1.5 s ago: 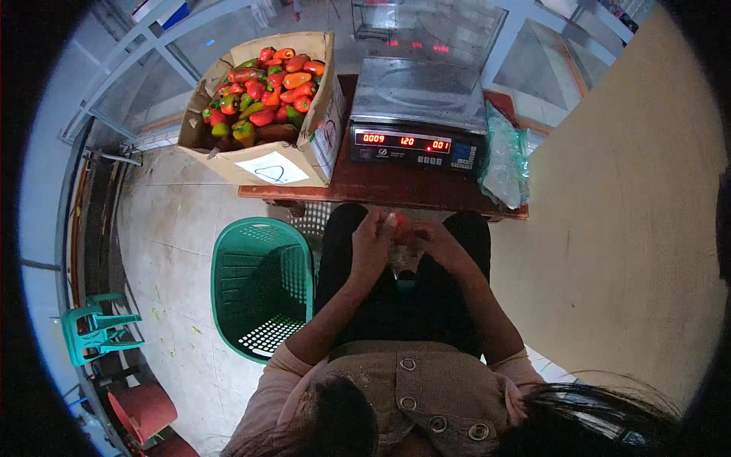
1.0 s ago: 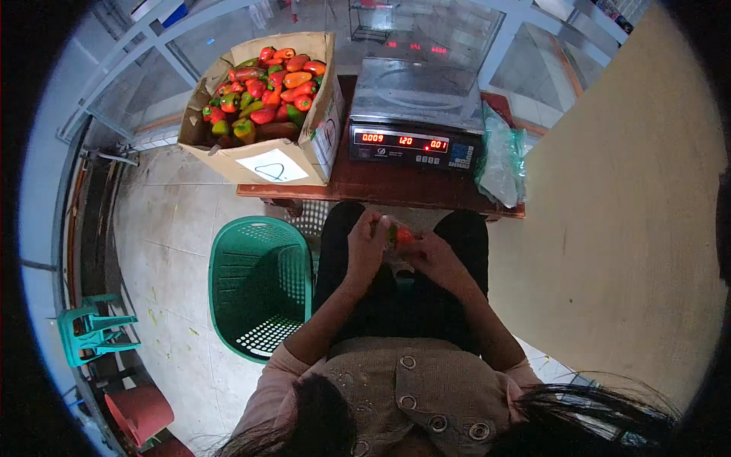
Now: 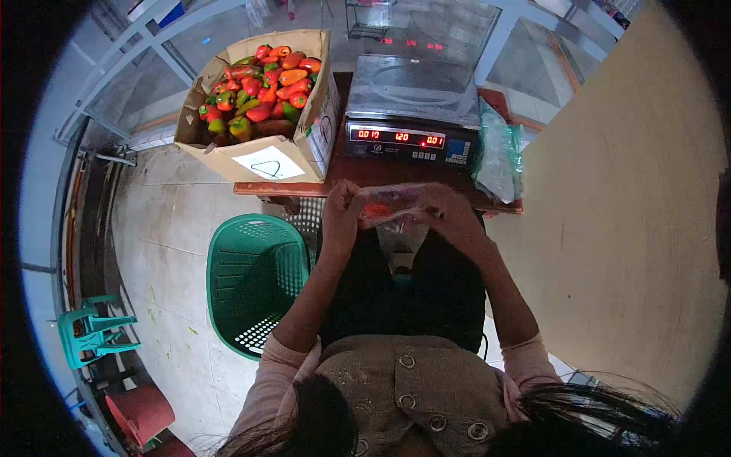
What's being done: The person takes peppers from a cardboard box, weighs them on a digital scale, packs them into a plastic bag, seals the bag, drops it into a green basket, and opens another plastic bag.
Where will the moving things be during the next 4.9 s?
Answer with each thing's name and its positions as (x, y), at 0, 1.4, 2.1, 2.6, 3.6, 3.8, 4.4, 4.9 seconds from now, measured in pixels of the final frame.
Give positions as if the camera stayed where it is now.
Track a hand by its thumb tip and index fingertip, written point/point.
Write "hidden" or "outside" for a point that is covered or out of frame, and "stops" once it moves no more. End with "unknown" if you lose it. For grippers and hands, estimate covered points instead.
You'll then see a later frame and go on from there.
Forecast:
clear plastic bag of peppers: (392, 217) (394, 193) (394, 214) (394, 240) (384, 192) (403, 199) (414, 183) (422, 210)
left hand: (365, 191)/(361, 199) (392, 171)/(399, 171) (402, 194)/(412, 175) (404, 222)/(405, 227) (384, 196)/(384, 196) (406, 195)/(406, 189) (411, 194)/(412, 182) (422, 195)/(423, 187)
right hand: (420, 212)/(418, 199) (437, 176)/(436, 114) (394, 186)/(389, 172) (407, 185)/(401, 164) (509, 147)/(509, 136) (420, 185)/(411, 157) (451, 222)/(453, 224) (498, 197)/(494, 191)

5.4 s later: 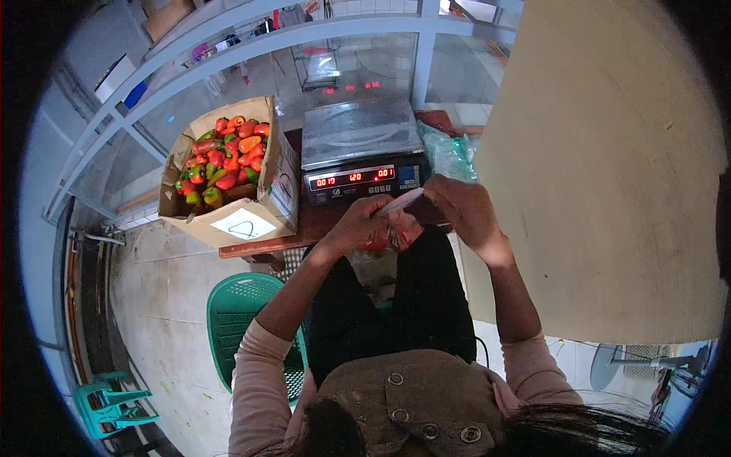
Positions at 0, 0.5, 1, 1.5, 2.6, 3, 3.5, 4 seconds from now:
clear plastic bag of peppers: (389, 231) (378, 231) (418, 188) (389, 201) (456, 242) (398, 215) (428, 269) (405, 219)
left hand: (399, 214)/(400, 211) (390, 209)/(387, 204) (394, 158)/(395, 165) (366, 178)/(358, 183) (463, 203)/(457, 187) (375, 197)/(370, 193) (423, 239)/(419, 227) (388, 193)/(379, 191)
right hand: (433, 195)/(430, 191) (458, 186)/(459, 183) (420, 184)/(397, 170) (384, 220)/(379, 231) (417, 189)/(405, 181) (393, 237)/(394, 252) (434, 209)/(432, 211) (392, 224)/(374, 217)

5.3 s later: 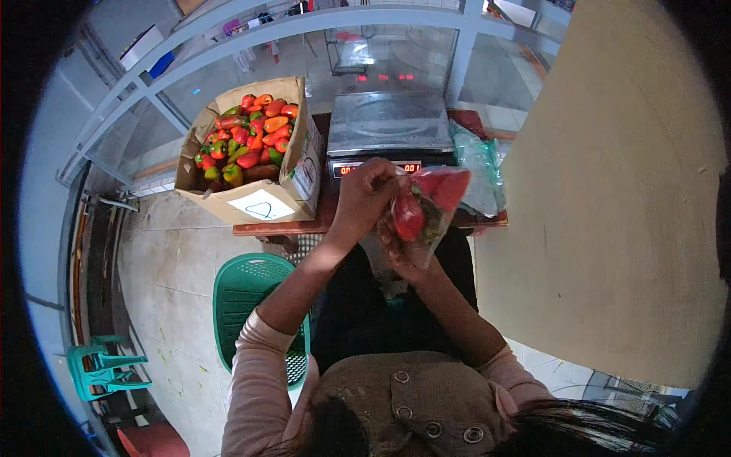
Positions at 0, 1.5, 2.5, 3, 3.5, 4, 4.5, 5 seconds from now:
clear plastic bag of peppers: (426, 208) (399, 221) (402, 203) (402, 205) (398, 209) (402, 206) (400, 207) (403, 212)
left hand: (404, 181)/(396, 183) (396, 217)/(391, 214) (405, 223)/(401, 203) (401, 222)/(402, 205) (393, 224)/(397, 211) (396, 214)/(393, 207) (394, 205)/(388, 204) (394, 203)/(392, 202)
right hand: (418, 217)/(391, 215) (404, 220)/(408, 214) (409, 202)/(412, 196) (402, 206)/(410, 199) (400, 209)/(406, 206) (402, 208)/(406, 201) (400, 204)/(401, 198) (402, 207)/(401, 199)

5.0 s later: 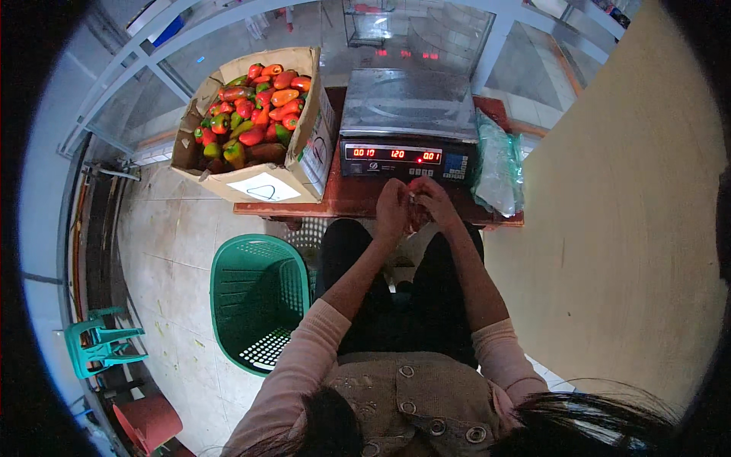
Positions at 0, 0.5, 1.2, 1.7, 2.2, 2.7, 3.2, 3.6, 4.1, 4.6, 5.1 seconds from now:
clear plastic bag of peppers: (415, 203) (414, 200) (417, 199) (424, 200) (424, 200) (416, 228) (409, 251) (391, 267) (227, 297) (300, 303) (298, 300)
left hand: (406, 192)/(404, 191) (409, 200)/(403, 194) (412, 206)/(410, 194) (422, 205)/(420, 190) (420, 215)/(422, 194) (410, 235)/(417, 215) (405, 253)/(413, 235) (387, 241)/(394, 227) (230, 274)/(239, 258) (302, 291)/(297, 280) (312, 293)/(308, 285)
right hand: (414, 198)/(413, 189) (412, 195)/(415, 189) (414, 197)/(416, 189) (425, 196)/(429, 192) (430, 204)/(429, 195) (423, 224)/(417, 223) (430, 248)/(425, 258) (419, 237)/(413, 244) (462, 235)/(456, 240) (487, 227)/(485, 228) (501, 209)/(507, 203)

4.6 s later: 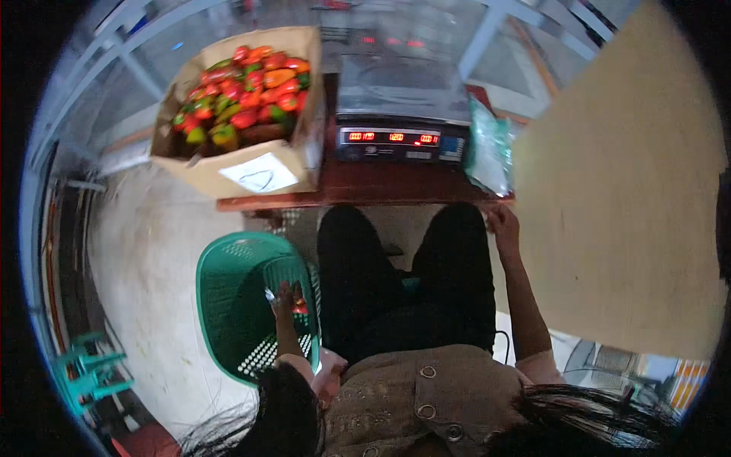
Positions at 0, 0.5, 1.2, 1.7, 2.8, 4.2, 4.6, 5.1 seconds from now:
empty clear plastic bag: hidden (496, 168) (519, 159) (508, 216) (441, 202) (429, 167) (387, 189) (419, 231)
left hand: (295, 289)/(289, 277) (304, 290)/(299, 282) (243, 287)/(238, 279) (490, 205)/(478, 168) (407, 156)/(412, 168) (421, 195)/(421, 192) (359, 163)/(375, 166) (417, 214)/(417, 183)
right hand: (492, 211)/(489, 213) (498, 195)/(504, 189) (552, 120)/(548, 128) (488, 179)/(483, 177) (482, 165)/(475, 173) (493, 145)/(476, 134) (425, 209)/(422, 208) (432, 210)/(436, 202)

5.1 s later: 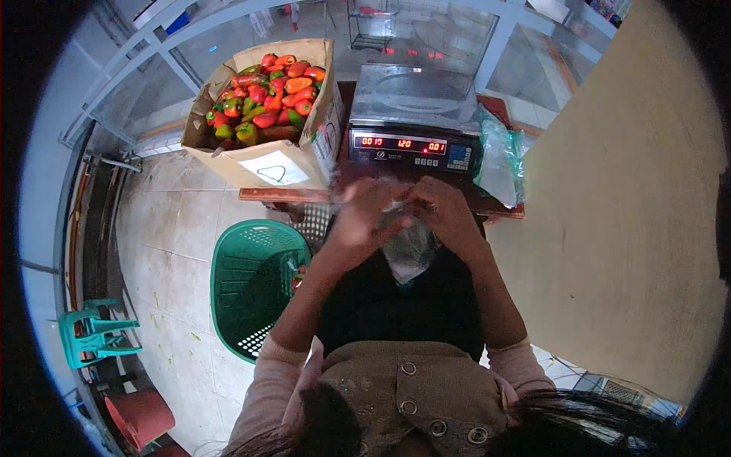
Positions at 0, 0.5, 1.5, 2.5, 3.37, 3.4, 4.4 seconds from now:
empty clear plastic bag: (402, 228) (411, 209) (376, 187) (365, 176) (381, 198) (381, 200) (383, 241)
left hand: (396, 211)/(395, 181) (395, 184)/(389, 183) (356, 156)/(363, 168) (330, 157)/(335, 167) (406, 219)/(385, 205) (417, 228)/(401, 214) (419, 221)/(420, 222)
right hand: (413, 208)/(418, 200) (434, 198)/(431, 198) (431, 218)/(419, 215) (457, 204)/(453, 213) (451, 209)/(461, 225) (446, 213)/(456, 228) (423, 242)/(437, 246)

